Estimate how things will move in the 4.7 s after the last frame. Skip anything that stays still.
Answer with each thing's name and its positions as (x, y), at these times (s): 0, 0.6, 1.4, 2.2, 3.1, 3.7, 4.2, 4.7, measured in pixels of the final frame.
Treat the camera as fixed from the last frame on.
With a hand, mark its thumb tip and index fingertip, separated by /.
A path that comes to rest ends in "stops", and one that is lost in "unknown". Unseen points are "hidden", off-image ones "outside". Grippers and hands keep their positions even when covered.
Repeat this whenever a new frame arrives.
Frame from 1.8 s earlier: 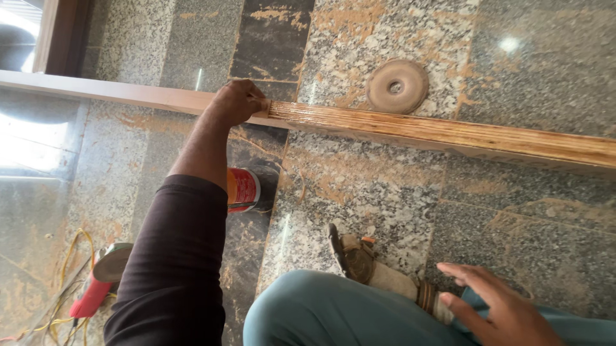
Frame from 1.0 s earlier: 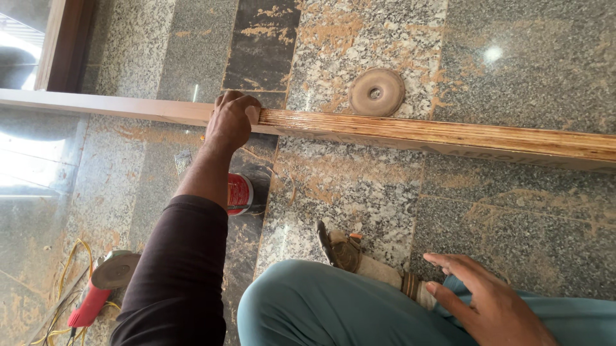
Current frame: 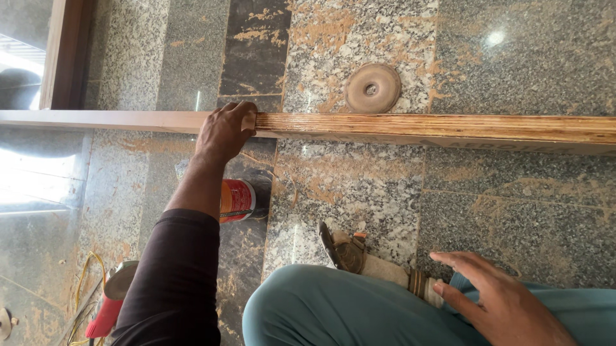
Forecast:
small flat laminate glue spreader: hidden hidden (209, 232) (209, 232) (209, 232) (191, 195) (183, 162) (198, 159)
long light brown laminate strip with white sticker: (130, 119) (133, 116) (137, 116) (152, 112) (137, 109) (131, 113) (132, 112) (138, 112)
left hand: (255, 133)/(255, 113) (255, 131)/(255, 109) (254, 128)/(254, 106) (252, 123)/(252, 103) (253, 125)/(239, 71) (219, 218)/(178, 202) (226, 199)/(179, 192) (232, 204)/(187, 188)
right hand: (435, 284)/(437, 259) (438, 289)/(440, 263) (436, 287)/(442, 262) (440, 285)/(451, 263) (245, 131)/(250, 128) (251, 120)/(256, 123) (258, 110)/(265, 117) (258, 90)/(267, 117)

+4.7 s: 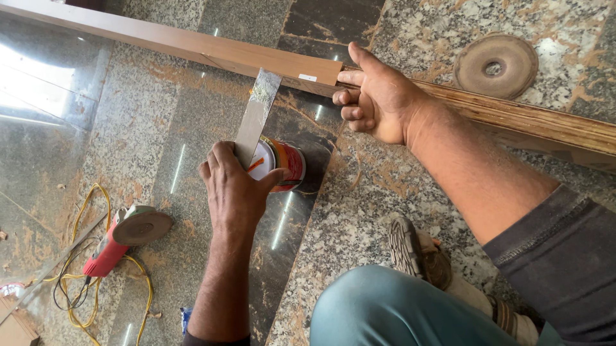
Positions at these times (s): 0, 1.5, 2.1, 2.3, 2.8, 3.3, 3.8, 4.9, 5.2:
small flat laminate glue spreader: (255, 117) (307, 135) (111, 158) (180, 174) (229, 189) (224, 195) (203, 225) (198, 226) (198, 236)
round white can lid: (258, 162) hidden (267, 174) (280, 178) (274, 176) (271, 176) (271, 173) (262, 175) (251, 175)
long light brown laminate strip with white sticker: (181, 39) (179, 56) stops
left hand: (285, 179)/(234, 149) (278, 169)/(254, 144) (207, 181)/(208, 182) (203, 211)/(161, 191) (203, 219)/(206, 196) (210, 221)/(207, 201) (202, 254)/(193, 220) (175, 259)/(197, 252) (194, 252)/(199, 228)
right hand: (356, 41)/(342, 78) (261, 190)/(257, 145) (254, 200)/(258, 137) (269, 205)/(268, 141) (268, 209)/(251, 143) (270, 210)/(247, 144) (268, 210)/(247, 142) (259, 211)/(236, 140) (244, 210)/(237, 128)

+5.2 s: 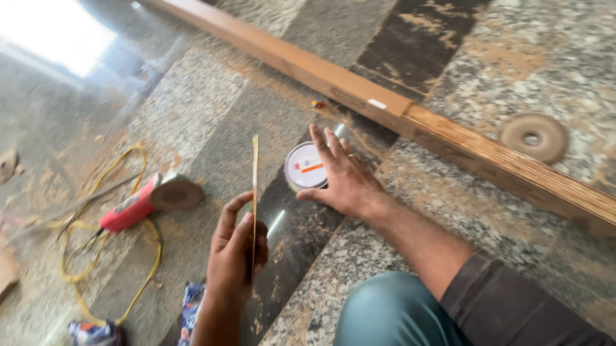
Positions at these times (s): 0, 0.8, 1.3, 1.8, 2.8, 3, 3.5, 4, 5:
small flat laminate glue spreader: (255, 202) (481, 157) (460, 131) (446, 121) (453, 118) (440, 110) (444, 113) (442, 116) (432, 106)
round white can lid: (308, 166) (321, 162) (330, 159) stops
long light brown laminate strip with white sticker: (269, 47) (274, 30) (280, 30) (292, 35) (309, 40) (312, 40) (318, 42) (320, 42) (325, 42)
left hand: (248, 214)/(254, 196) (398, 126)/(423, 83) (394, 112)/(412, 87) (397, 110)/(412, 89) (399, 109)/(420, 90) stops
right hand: (298, 193)/(317, 121) (473, 145)/(466, 138) (451, 148)/(456, 118) (437, 139)/(440, 110) (467, 136)/(447, 119) (457, 132)/(449, 119) (473, 144)/(466, 128) (461, 140)/(449, 125) (459, 143)/(454, 125)

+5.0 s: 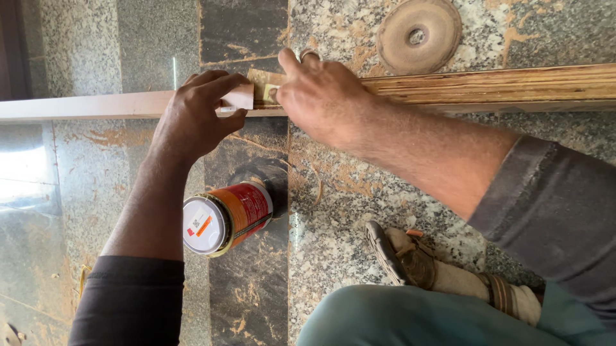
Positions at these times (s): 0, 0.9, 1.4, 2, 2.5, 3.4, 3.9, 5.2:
small flat laminate glue spreader: (272, 87) (293, 93) (315, 91) (290, 91) (538, 103) (363, 202) (235, 218) (252, 183)
round white can lid: (202, 226) (202, 226) (202, 226) (202, 226) (202, 226) (202, 226) (206, 234) (225, 248)
long light brown laminate strip with white sticker: (111, 105) (114, 104) (115, 105) (123, 104) (105, 110) (14, 162) stops
left hand: (243, 113)/(247, 78) (243, 111)/(246, 81) (243, 113)/(246, 82) (245, 113)/(247, 82) (243, 114)/(243, 87) (234, 253)/(182, 243) (243, 234)/(180, 221) (258, 242)/(192, 216)
right hand: (327, 107)/(310, 90) (310, 116)/(286, 105) (334, 113)/(313, 104) (344, 114)/(333, 94) (527, 133)/(504, 98) (384, 194)/(350, 172) (256, 220)/(244, 200) (277, 208)/(273, 161)

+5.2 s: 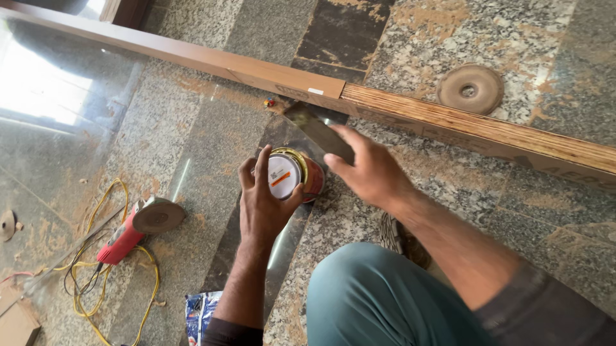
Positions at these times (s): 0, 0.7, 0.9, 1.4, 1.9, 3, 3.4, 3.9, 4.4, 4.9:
small flat laminate glue spreader: (322, 136) (313, 142) (319, 141) (365, 142) (317, 171) (354, 181) stops
round white can lid: (280, 177) (288, 174) (294, 175) (298, 174) (313, 184) stops
left hand: (299, 189)/(264, 145) (306, 184)/(264, 145) (311, 183)/(272, 145) (319, 207)/(292, 141) (298, 192)/(247, 161) outside outside outside (444, 66)/(439, 78) (418, 113)/(480, 88)
right hand: (332, 161)/(339, 131) (312, 150)/(316, 134) (317, 148)/(319, 135) (372, 166)/(366, 143) (326, 190)/(321, 153) outside outside outside outside outside

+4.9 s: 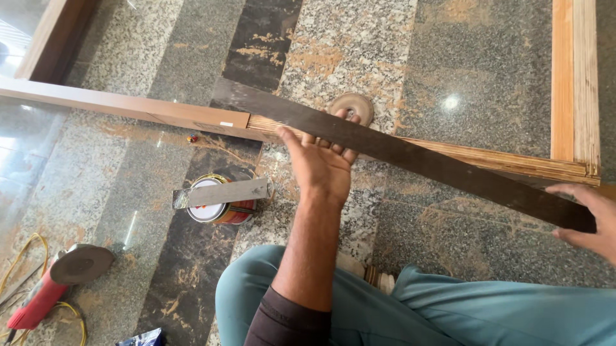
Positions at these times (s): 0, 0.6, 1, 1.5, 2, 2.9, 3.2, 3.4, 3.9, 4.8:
red and orange adhesive can: (229, 206) (229, 206) (229, 206) (227, 205) (207, 198) stops
long dark laminate strip: (404, 157) (396, 143) (407, 131) (375, 159) (424, 176) (422, 164) (465, 168) (466, 166) (463, 164) (409, 135)
left hand: (279, 132)/(325, 113) (365, 124)/(354, 113) (376, 164)/(361, 154) (228, 226)/(220, 161) (208, 213)/(184, 144) (389, 179)/(402, 148) (434, 182)/(420, 122) (352, 143)/(415, 129) (384, 148)/(428, 134) (393, 187)/(377, 170)
right hand: (547, 230)/(546, 189) (475, 206)/(483, 159) (494, 195)/(488, 162) (466, 203)/(460, 166) (467, 208)/(460, 170) (441, 203)/(454, 142) (439, 192)/(441, 158) (448, 191)/(455, 155) (446, 190)/(455, 153) (453, 183)/(461, 144)

